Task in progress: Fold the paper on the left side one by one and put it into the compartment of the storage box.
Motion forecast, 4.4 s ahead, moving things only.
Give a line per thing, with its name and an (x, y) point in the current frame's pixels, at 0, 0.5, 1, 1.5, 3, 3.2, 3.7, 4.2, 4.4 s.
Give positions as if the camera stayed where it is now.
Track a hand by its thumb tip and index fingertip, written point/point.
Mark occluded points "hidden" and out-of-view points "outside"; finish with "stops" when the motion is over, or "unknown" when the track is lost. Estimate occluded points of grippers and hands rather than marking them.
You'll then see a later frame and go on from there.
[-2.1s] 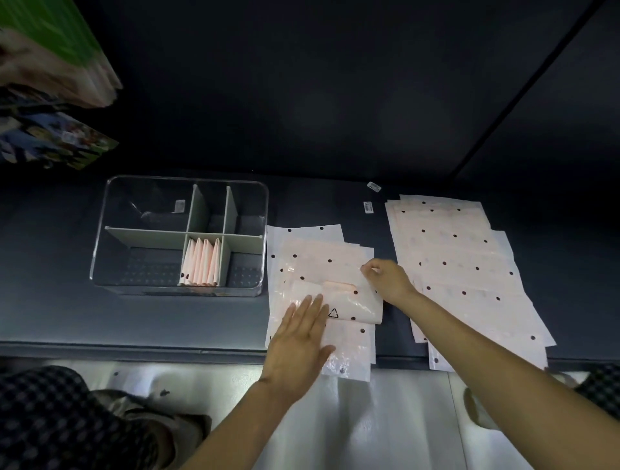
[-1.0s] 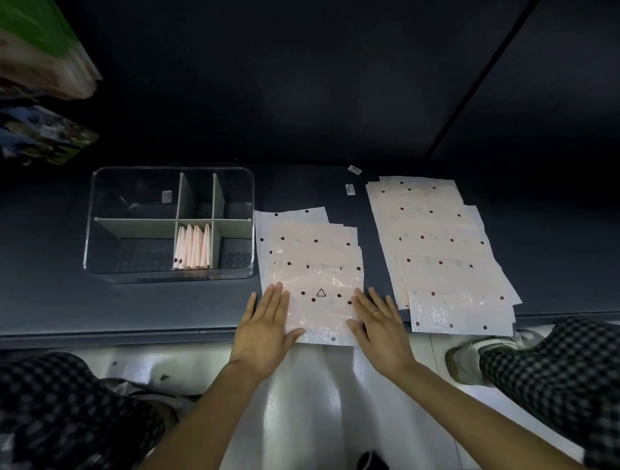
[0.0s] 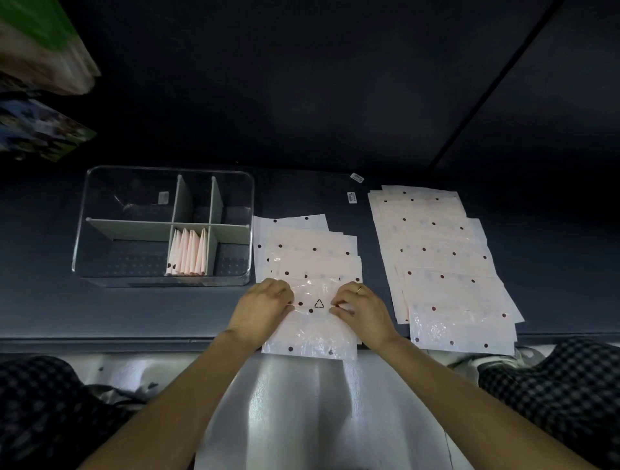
pink polka-dot plastic bag: (316, 295) (320, 292) (315, 285) (319, 277) (312, 277) (312, 277) (319, 292) (319, 305) (318, 297)
left hand: (287, 315)/(286, 308) (290, 300)/(296, 286) (279, 287)/(280, 286) (305, 284)/(284, 252) (301, 316)/(301, 279) (303, 313)/(303, 280) (321, 330)/(321, 297) (300, 321)/(312, 310) (304, 310)/(302, 310)
right hand: (333, 306)/(334, 302) (340, 304)/(336, 291) (348, 278)/(356, 286) (345, 265)/(351, 274) (337, 266)/(336, 254) (336, 269)/(337, 262) (336, 307)/(336, 305) (341, 339)/(320, 310) (321, 312)/(325, 314)

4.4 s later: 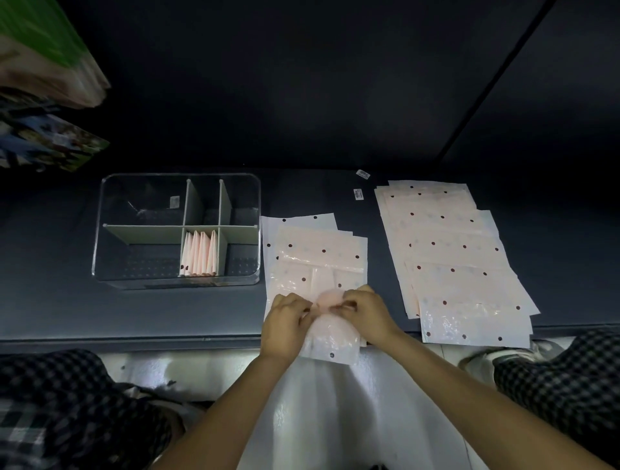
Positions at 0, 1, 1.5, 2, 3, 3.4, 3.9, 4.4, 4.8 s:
pink polka-dot plastic bag: (327, 294) (323, 287) (320, 292) (314, 278) (220, 247) (208, 241) (212, 251) hidden hidden
pink polka-dot plastic bag: (331, 337) (331, 337) (331, 337) (331, 337) (331, 337) (331, 337) (331, 337) (314, 319) (328, 332)
left hand: (314, 307)/(312, 307) (333, 335)/(331, 294) (331, 342)/(329, 300) (310, 291)/(293, 271) (205, 255)/(195, 257) (202, 253)/(194, 260) (198, 261)/(205, 254) (306, 349)/(306, 311) (297, 330)/(299, 330)
right hand: (331, 308)/(335, 310) (336, 267)/(334, 272) (314, 279)/(306, 267) (311, 264)/(318, 264) (230, 247)/(231, 252) (212, 244)/(220, 247) (208, 254)/(220, 261) (340, 374)/(342, 343) (363, 327)/(360, 336)

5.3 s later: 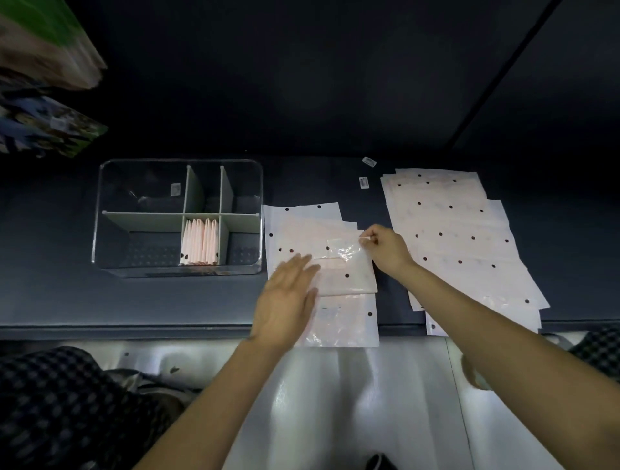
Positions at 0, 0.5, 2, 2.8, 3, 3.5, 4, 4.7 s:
pink polka-dot plastic bag: (334, 271) (325, 273) (331, 278) (335, 271) (339, 271) (332, 273) (329, 275) (330, 306)
left hand: (311, 288)/(315, 266) (330, 331)/(318, 289) (299, 285)/(297, 281) (333, 310)/(330, 270) (331, 308)/(331, 273) (329, 312)/(332, 277) (327, 304)/(324, 276) (308, 332)/(316, 321)
right hand: (363, 238)/(360, 241) (365, 245)/(363, 235) (360, 286)/(361, 280) (362, 275)/(371, 256) (316, 295)/(320, 263) (361, 272)/(363, 253) (355, 269)/(360, 266) (347, 320)/(343, 301)

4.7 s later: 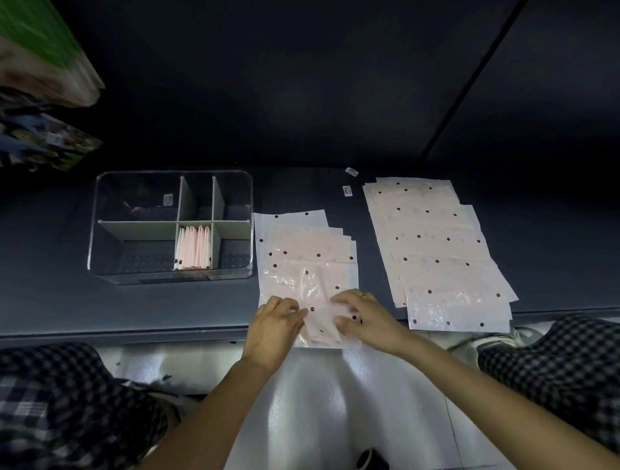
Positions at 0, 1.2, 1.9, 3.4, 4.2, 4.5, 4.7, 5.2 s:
pink polka-dot plastic bag: (318, 304) (313, 289) (309, 291) (229, 234) (202, 234) (204, 240) (206, 242) hidden
pink polka-dot plastic bag: (346, 310) (346, 310) (346, 310) (346, 310) (346, 310) (346, 310) (346, 310) (294, 309)
left hand: (298, 331)/(305, 320) (324, 343)/(316, 297) (320, 353)/(308, 304) (212, 250)/(196, 248) (195, 251)/(189, 257) (196, 252)/(191, 255) (204, 259)/(200, 259) (311, 352)/(306, 301)
right hand: (334, 317)/(330, 300) (320, 290)/(331, 301) (307, 266)/(301, 265) (240, 230)/(243, 235) (203, 239)/(208, 243) (205, 241)/(215, 252) (202, 244)/(215, 255) (335, 365)/(334, 327)

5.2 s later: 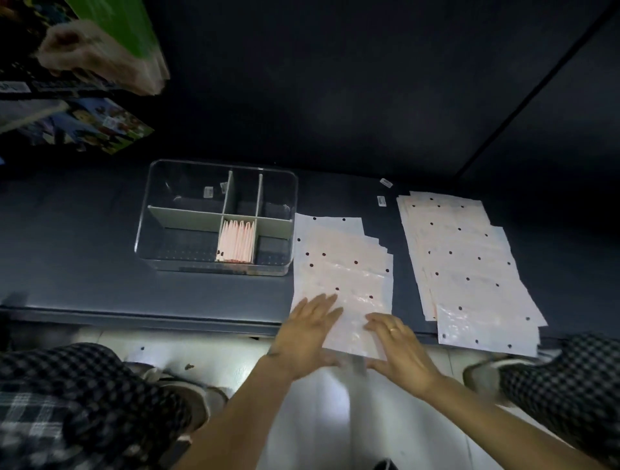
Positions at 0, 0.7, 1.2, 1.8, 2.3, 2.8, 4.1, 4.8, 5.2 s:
pink polka-dot plastic bag: (349, 310) (364, 283) (349, 274) (350, 277) (346, 277) (345, 280) (346, 282) (347, 300) (346, 290)
left hand: (345, 355)/(340, 304) (337, 276)/(333, 255) (353, 337)/(339, 300) (358, 343)/(341, 299) (336, 342)/(319, 300) (336, 309)/(326, 293) (313, 284)/(309, 291) (321, 308)/(318, 309) (311, 286)/(301, 298)
right hand: (364, 371)/(365, 333) (385, 264)/(383, 274) (366, 250)/(363, 254) (342, 331)/(342, 296) (381, 316)/(384, 292) (382, 314)/(376, 308) (376, 272)/(375, 281) (374, 298)/(374, 299) (373, 275)/(383, 291)

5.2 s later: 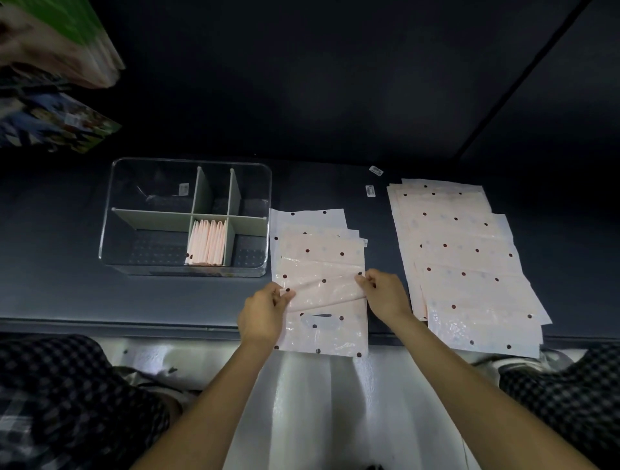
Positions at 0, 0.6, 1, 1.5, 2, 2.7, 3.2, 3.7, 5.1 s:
pink polka-dot plastic bag: (325, 292) (332, 287) (325, 286) (324, 287) (326, 288) (337, 284) (351, 295) (360, 305) (287, 252)
left hand: (290, 287)/(280, 300) (339, 320)/(320, 277) (334, 327)/(327, 285) (325, 335)/(323, 292) (324, 335)/(324, 292) (328, 281)/(327, 295) (333, 292)/(336, 288) (330, 257)/(345, 264) (272, 262)/(274, 261)
right hand: (359, 274)/(367, 291) (359, 268)/(362, 286) (353, 272)/(360, 263) (340, 306)/(353, 270) (346, 276)/(348, 270) (347, 298)/(344, 299) (358, 294)/(348, 287) (375, 275)/(370, 285) (298, 258)/(292, 270)

